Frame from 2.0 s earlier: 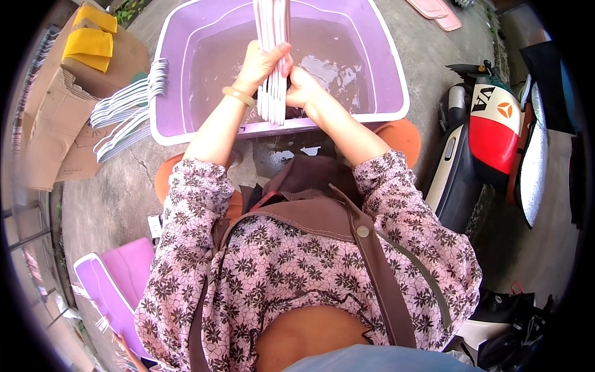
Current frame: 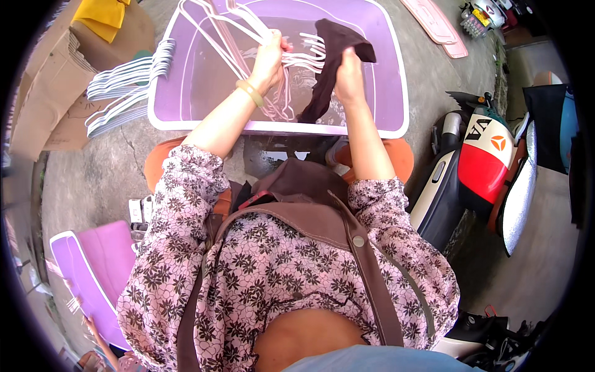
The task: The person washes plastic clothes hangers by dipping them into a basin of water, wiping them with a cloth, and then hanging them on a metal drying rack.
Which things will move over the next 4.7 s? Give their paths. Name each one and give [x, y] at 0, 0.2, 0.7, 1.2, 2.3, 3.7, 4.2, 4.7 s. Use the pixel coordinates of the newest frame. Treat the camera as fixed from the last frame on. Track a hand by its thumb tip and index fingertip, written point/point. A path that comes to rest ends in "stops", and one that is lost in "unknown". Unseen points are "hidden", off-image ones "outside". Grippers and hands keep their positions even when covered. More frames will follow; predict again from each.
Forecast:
bunch of pale pink plastic hangers: [256, 58] [259, 57] [247, 57] [247, 67] [260, 74] [257, 62] [279, 62] [279, 74]
dark brown cloth: [333, 58] [315, 66] [357, 71] [313, 101] [295, 64] [321, 54] [281, 7] [296, 22]
left hand: [276, 31]/[283, 37] [287, 33]/[294, 39] [248, 36]/[260, 36] [248, 44]/[261, 43] [257, 43]/[270, 47] [266, 38]/[271, 41] [297, 65]/[297, 65] [293, 68]/[287, 91]
right hand: [351, 44]/[337, 38] [319, 35]/[320, 33] [410, 43]/[399, 36] [304, 81]/[302, 82] [301, 53]/[298, 47] [337, 36]/[335, 22] [269, 35]/[258, 20] outside

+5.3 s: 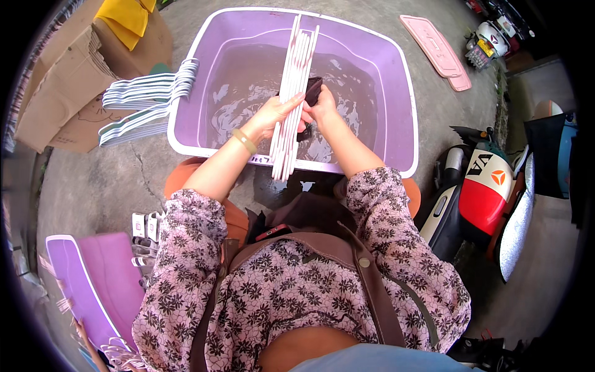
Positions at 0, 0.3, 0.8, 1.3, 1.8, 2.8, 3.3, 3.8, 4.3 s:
bunch of pale pink plastic hangers: [293, 98] [291, 94] [293, 103] [305, 107] [311, 110] [315, 110] [318, 102] [315, 86] [295, 112]
dark brown cloth: [312, 95] [317, 58] [299, 72] [333, 67] [333, 68] [349, 65] [357, 56] [359, 57] [319, 90]
left hand: [302, 93]/[307, 107] [300, 90]/[306, 97] [302, 100]/[309, 106] [321, 114]/[322, 125] [323, 122]/[329, 127] [325, 121]/[333, 115] [334, 122]/[337, 135] [325, 103]/[329, 92] [316, 104]/[318, 93]
right hand: [317, 81]/[302, 80] [330, 51]/[315, 39] [296, 66]/[307, 55] [329, 37]/[323, 36] [327, 37]/[322, 38] [348, 42]/[338, 43] [370, 26]/[350, 23] [366, 30]/[344, 25] [323, 75]/[306, 67]

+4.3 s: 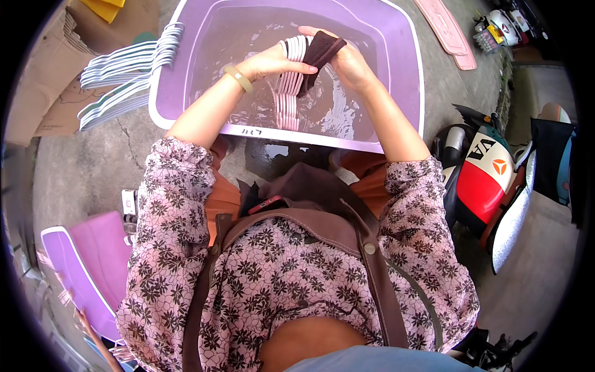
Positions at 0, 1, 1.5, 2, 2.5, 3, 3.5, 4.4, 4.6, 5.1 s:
bunch of pale pink plastic hangers: [290, 79] [278, 89] [272, 90] [263, 112] [265, 113] [267, 87] [290, 82] [273, 56] [267, 55] [274, 47]
dark brown cloth: [319, 56] [334, 79] [316, 111] [255, 95] [247, 79] [286, 55] [282, 43] [340, 82] [333, 92] [280, 76]
left hand: [315, 71]/[317, 59] [294, 83]/[297, 85] [295, 105]/[298, 106] [306, 138]/[311, 133] [301, 138]/[309, 135] [295, 78]/[304, 83] [284, 34]/[290, 33] [223, 6]/[231, 4] [215, 13]/[222, 10] [246, 8]/[257, 10]
right hand: [324, 40]/[305, 31] [358, 57]/[348, 38] [306, 102]/[300, 88] [282, 116]/[261, 111] [245, 99]/[239, 103] [296, 36]/[286, 42] [297, 35]/[295, 26] [360, 64]/[363, 61] [335, 84]/[332, 86] [300, 51]/[292, 53]

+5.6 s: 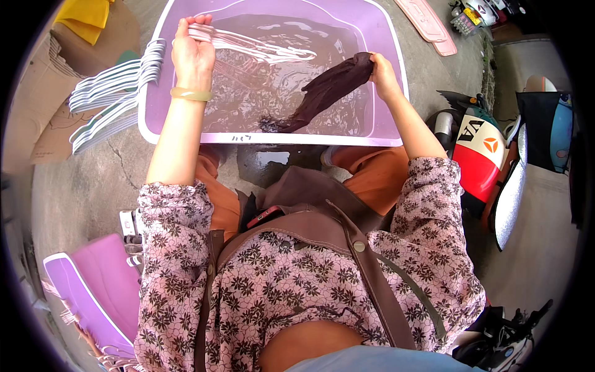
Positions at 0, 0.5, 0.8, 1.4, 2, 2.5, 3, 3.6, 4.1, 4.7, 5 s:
bunch of pale pink plastic hangers: [249, 51] [259, 58] [261, 50] [251, 56] [297, 100] [284, 81] [279, 73] [272, 64] [275, 56] [262, 70] [264, 78]
dark brown cloth: [329, 87] [386, 71] [382, 66] stops
left hand: [178, 23]/[188, 22] [190, 24]/[195, 24] [173, 25]/[177, 22] [153, 33]/[164, 26] [224, 51]/[233, 53] [246, 50]/[274, 58] [228, 27]/[239, 23] [227, 37]/[233, 29] [228, 25]/[239, 22] [220, 18]/[225, 28] [227, 23]/[230, 30]
right hand: [370, 55]/[359, 57] [415, 82]/[423, 79] [312, 87]/[321, 45] [287, 72]/[292, 55] [287, 99]/[293, 91] [279, 80]/[284, 67] [354, 70]/[331, 72] [362, 83]/[331, 69] [368, 77]/[355, 68] [302, 119]/[289, 92] [302, 129]/[286, 112]

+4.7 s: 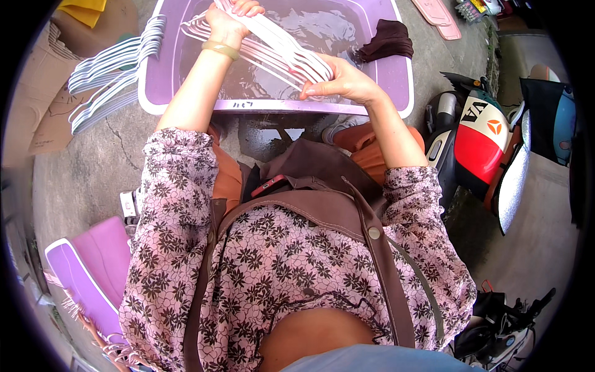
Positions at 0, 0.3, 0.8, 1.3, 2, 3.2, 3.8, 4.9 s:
bunch of pale pink plastic hangers: [267, 44] [263, 53] [247, 64] [245, 58] [257, 29] [281, 71] [271, 55] [297, 92]
left hand: outside/[229, 5] [229, 2]/[233, 8] [242, 5]/[244, 13] [239, 12]/[244, 14] outside outside/[308, 4] [288, 24]/[296, 25] [308, 32]/[318, 33]
right hand: [309, 89]/[295, 64] [309, 97]/[293, 81] [325, 46]/[320, 73] [313, 96]/[286, 70] outside [280, 21]/[269, 20] [311, 30]/[313, 21] outside

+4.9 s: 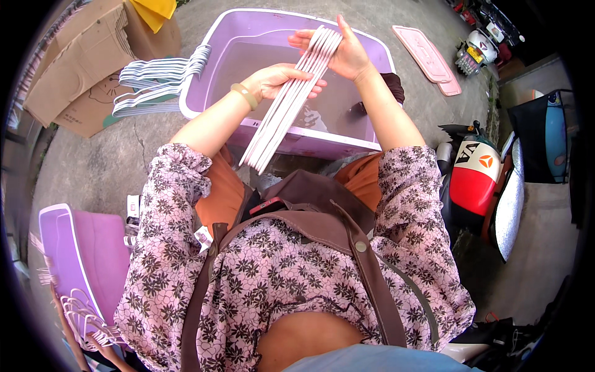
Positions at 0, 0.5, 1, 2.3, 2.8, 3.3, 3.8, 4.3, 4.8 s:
bunch of pale pink plastic hangers: [290, 98] [192, 41] [69, 143] [132, 131] [135, 115] stops
left hand: [311, 75]/[320, 78] [256, 40]/[249, 22] [110, 89]/[106, 77] [169, 109]/[172, 90] [215, 70]/[217, 59] [221, 107]/[222, 97] [212, 143]/[215, 118] [220, 141]/[222, 122] [229, 122]/[229, 112]
right hand: [336, 17]/[296, 31] outside/[240, 2] [138, 37]/[129, 39] [198, 107]/[203, 82] [290, 79]/[289, 69] [315, 125]/[307, 111] [285, 149]/[275, 142] [288, 180]/[279, 177] [278, 165]/[276, 162]

